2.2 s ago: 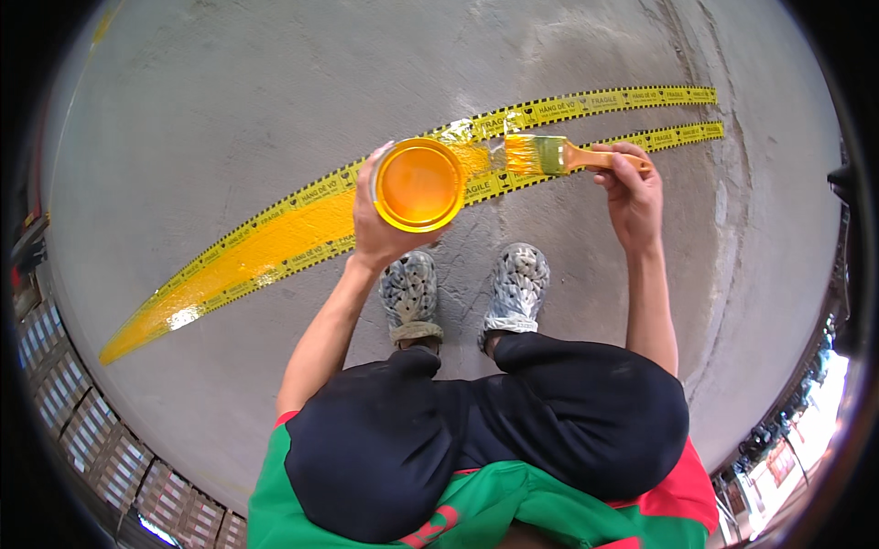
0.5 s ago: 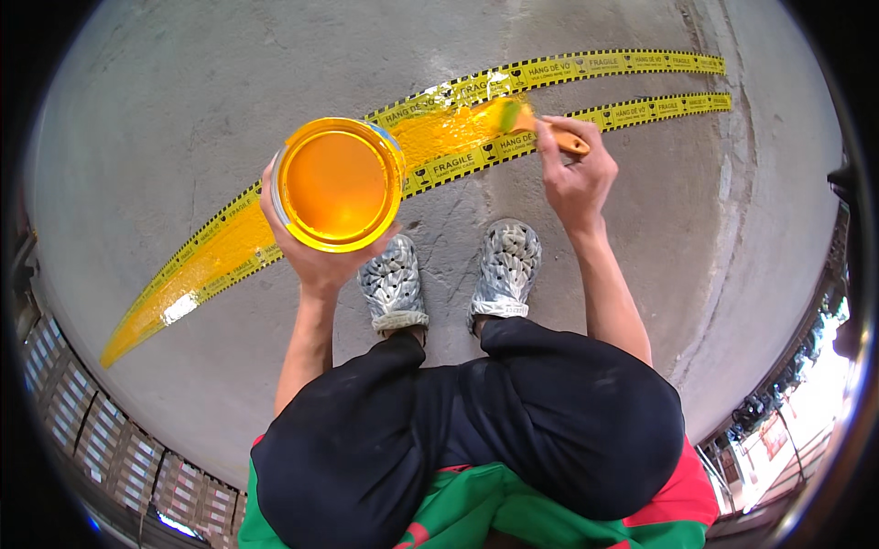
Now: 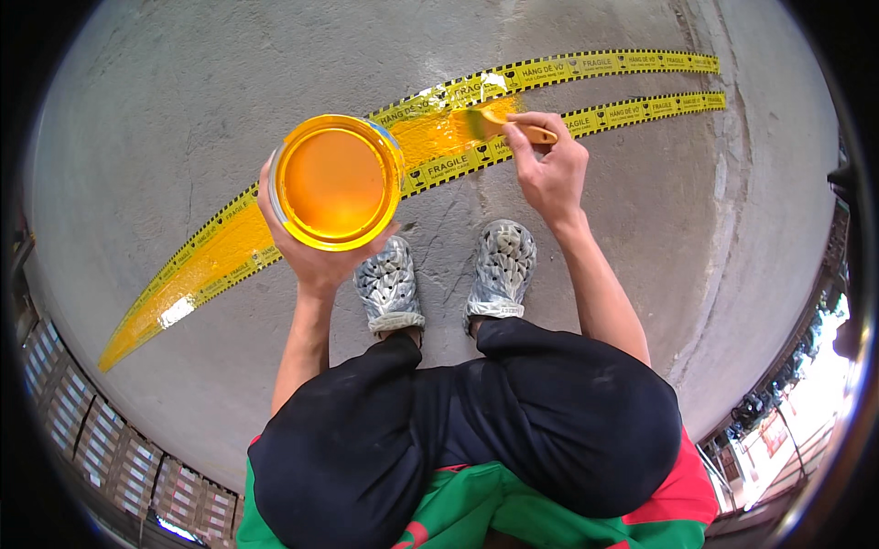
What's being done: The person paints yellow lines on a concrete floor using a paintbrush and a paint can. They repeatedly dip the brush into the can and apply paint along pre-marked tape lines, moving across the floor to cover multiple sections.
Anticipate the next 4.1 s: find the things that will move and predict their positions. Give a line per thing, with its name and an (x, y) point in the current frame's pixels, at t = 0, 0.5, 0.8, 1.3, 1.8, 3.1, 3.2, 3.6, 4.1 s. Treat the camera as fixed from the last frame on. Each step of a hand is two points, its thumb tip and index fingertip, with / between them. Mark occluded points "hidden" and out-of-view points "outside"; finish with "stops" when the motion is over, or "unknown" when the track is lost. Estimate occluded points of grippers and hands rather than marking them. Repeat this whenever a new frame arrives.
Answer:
paintbrush with orange handle: (503, 126) (552, 112) (474, 144) (568, 115) (497, 130) (638, 97) (591, 101) (643, 101) (632, 94)
right hand: (521, 126)/(524, 116) (564, 117)/(567, 107) (486, 160)/(488, 148) (564, 129)/(568, 121) (486, 133)/(498, 130) (626, 100)/(629, 100) (589, 107)/(593, 103) (640, 99)/(644, 98) (635, 96)/(638, 94)

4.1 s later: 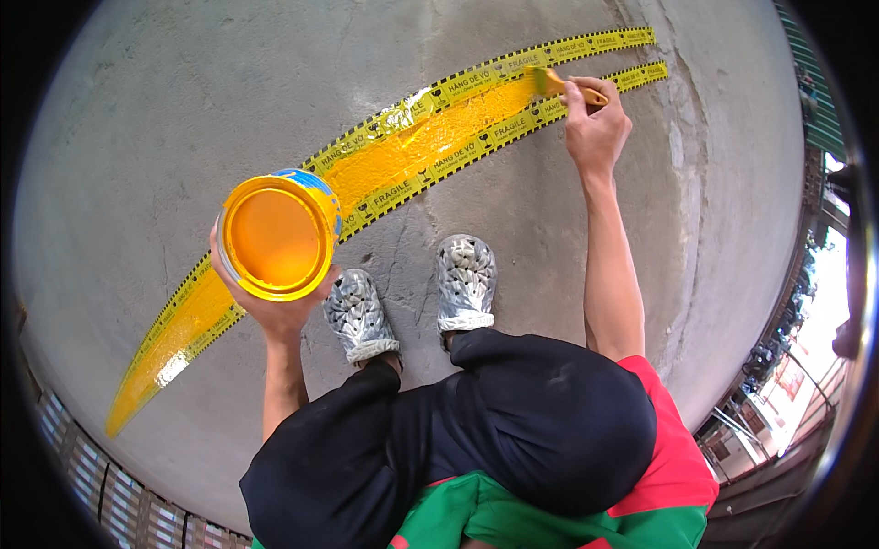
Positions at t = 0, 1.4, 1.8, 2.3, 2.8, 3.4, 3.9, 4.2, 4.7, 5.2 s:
open can of yellow paint: (279, 235) (287, 235) (297, 236) (297, 235) (324, 235) (357, 211) (390, 174) (397, 155) (350, 192) (310, 209)
paintbrush with orange handle: (560, 85) (581, 96) (606, 87) (580, 77) (642, 57) (414, 209) (462, 161) (560, 123) (570, 86) (511, 116)
left hand: (337, 265)/(222, 221) (343, 267)/(230, 217) (349, 269)/(242, 216) (348, 270)/(243, 213) (375, 254)/(291, 199) (401, 231)/(316, 177) (417, 216)/(346, 132) (421, 190)/(358, 114) (389, 230)/(308, 153) (361, 249)/(260, 183)
right hand: (563, 86)/(566, 83) (581, 102)/(583, 99) (600, 88)/(603, 87) (615, 69)/(615, 69) (652, 76)/(649, 63) (475, 198)/(473, 175) (511, 149)/(512, 131) (612, 120)/(605, 108) (558, 99)/(560, 89) (540, 108)/(538, 106)

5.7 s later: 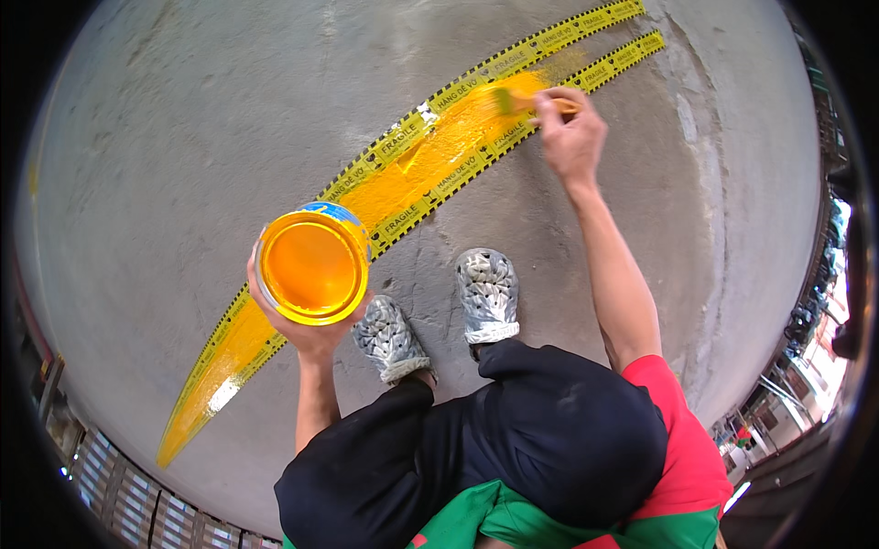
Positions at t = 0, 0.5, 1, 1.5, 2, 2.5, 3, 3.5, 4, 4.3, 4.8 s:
open can of yellow paint: (313, 264) (315, 265) (305, 267) (308, 273) (312, 272) (314, 243) (252, 162) (374, 127) (523, 55) (542, 64) (576, 69)
paintbrush with orange handle: (526, 103) (527, 116) (563, 91) (602, 68) (584, 72) (612, 57) (638, 46) (637, 33) (645, 39) (663, 34) (693, 49)
left hand: (369, 294)/(259, 251) (369, 292)/(260, 249) (361, 293)/(251, 254) (365, 298)/(253, 256) (367, 298)/(257, 254) (369, 273)/(256, 213) (313, 182)/(165, 164) (450, 156)/(256, 122) (553, 99)/(477, 16) (574, 111)/(497, 16) (597, 115)/(540, 22)
right hand: (542, 97)/(542, 93) (541, 119)/(539, 110) (564, 91)/(565, 90) (602, 65)/(604, 64) (597, 73)/(597, 71) (628, 56)/(629, 50) (633, 47)/(632, 43) (630, 39)/(627, 35) (657, 39)/(652, 37) (672, 36)/(670, 32) (736, 62)/(730, 46)

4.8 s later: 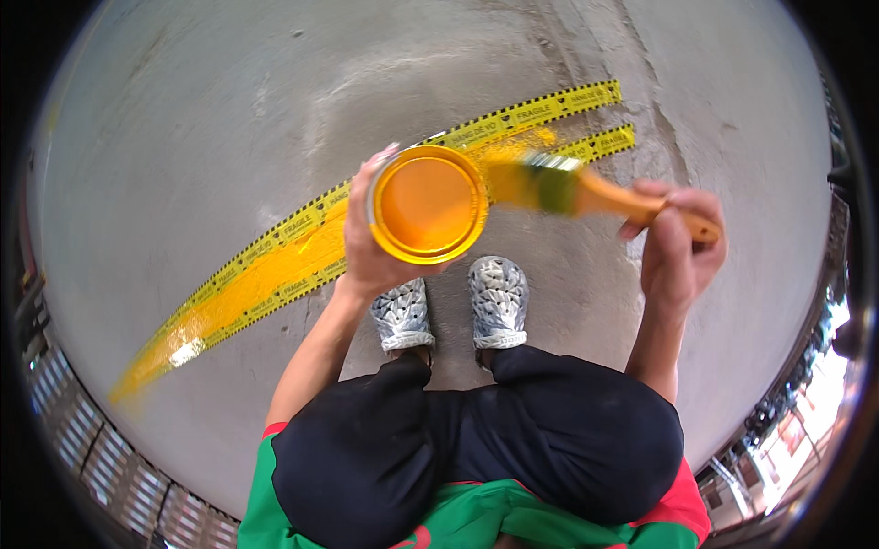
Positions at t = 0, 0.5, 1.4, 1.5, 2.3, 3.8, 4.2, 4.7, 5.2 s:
open can of yellow paint: (427, 205) (437, 203) (343, 220) (341, 220) (313, 223) (312, 219) (323, 214) stops
paintbrush with orange handle: (593, 192) (510, 196) (556, 153) (542, 153) (460, 177) (585, 140) (570, 145) (612, 137) (610, 137)
left hand: (454, 248)/(383, 156) (462, 245)/(394, 161) (398, 251)/(298, 194) (395, 251)/(293, 196) (371, 253)/(259, 210) (363, 248)/(262, 204) (366, 242)/(269, 199) (368, 243)/(268, 199) (375, 246)/(270, 197)
right hand: (661, 218)/(666, 191) (565, 198)/(565, 176) (559, 157)/(564, 146) (543, 163)/(545, 150) (463, 202)/(461, 192) (593, 141)/(593, 136) (589, 143)/(589, 136) (620, 139)/(620, 131) (621, 142)/(623, 135)

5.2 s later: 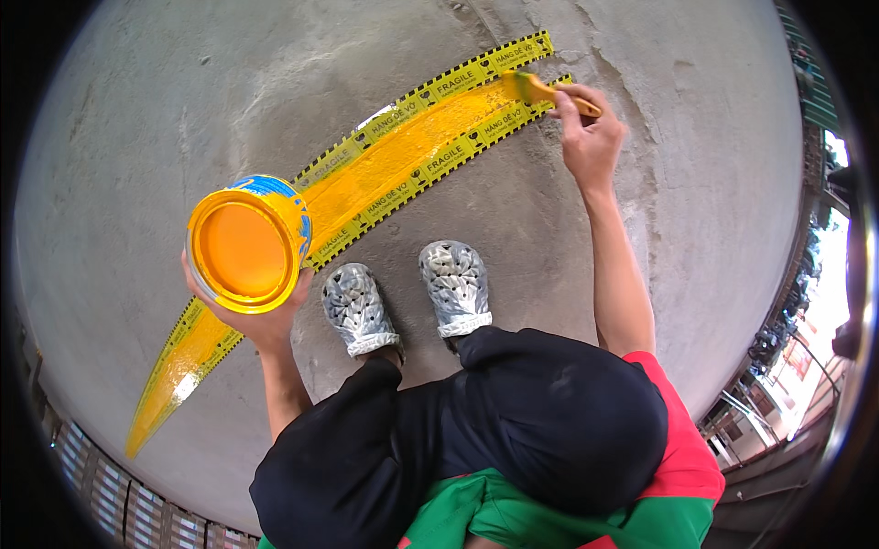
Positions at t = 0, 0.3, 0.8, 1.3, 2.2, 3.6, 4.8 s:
open can of yellow paint: (247, 244) (260, 241) (355, 197) (364, 174) (319, 223) (317, 227) (284, 232)
paintbrush with orange handle: (544, 92) (580, 80) (417, 187) (569, 109) (479, 125) (538, 93) (428, 137)
left hand: (304, 263)/(193, 241) (318, 263)/(201, 233) (401, 233)/(302, 158) (401, 207)/(317, 135) (370, 257)/(264, 195) (368, 261)/(260, 200) (340, 262)/(225, 217)
right hand: (557, 96)/(558, 87) (597, 82)/(597, 76) (458, 195)/(461, 168) (624, 115)/(616, 105) (510, 121)/(509, 115) (562, 88)/(563, 81) (426, 157)/(425, 147)

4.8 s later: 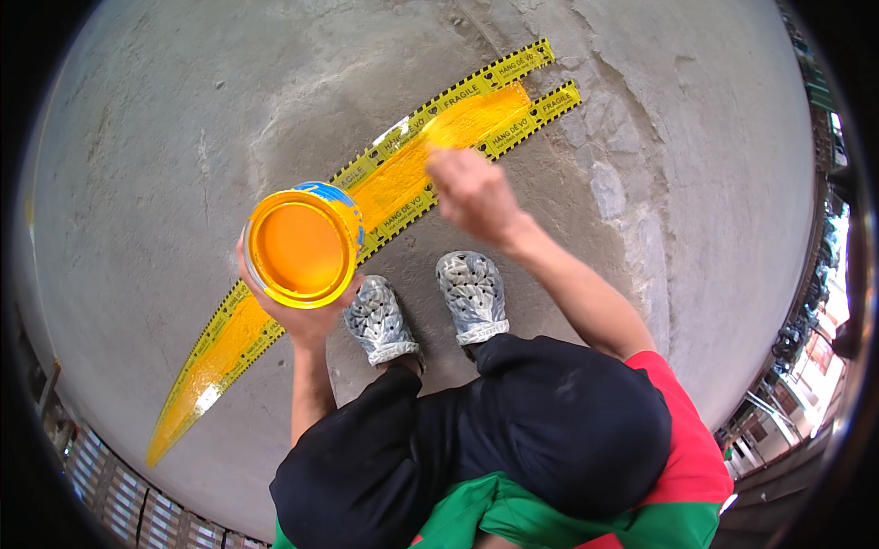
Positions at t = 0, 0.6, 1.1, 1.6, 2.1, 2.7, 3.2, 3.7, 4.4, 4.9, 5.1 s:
open can of yellow paint: (304, 246) (273, 246) (275, 248) (274, 248) (278, 250) (278, 249) (266, 254) (238, 297) (210, 387) (229, 491) (242, 477)
paintbrush with orange handle: (437, 151) (419, 177) (564, 92) (542, 103) (553, 86) (564, 91) (499, 122) (385, 196) (290, 312) (416, 178) (357, 252)
left hand: (358, 273)/(248, 233) (325, 265)/(220, 240) (324, 267)/(219, 244) (325, 266)/(221, 242) (333, 272)/(222, 242) (331, 269)/(221, 241) (317, 271)/(211, 252) (290, 301)/(190, 303) (248, 391)/(183, 404) (246, 488)/(220, 502) (258, 476)/(233, 490)
right hand: (436, 170)/(435, 161) (433, 192)/(425, 181) (571, 94)/(571, 88) (565, 97)/(560, 93) (564, 78)/(563, 75) (579, 87)/(576, 82) (530, 108)/(529, 103) (405, 184)/(404, 179) (294, 310)/(291, 300) (407, 184)/(409, 173) (349, 256)/(351, 245)

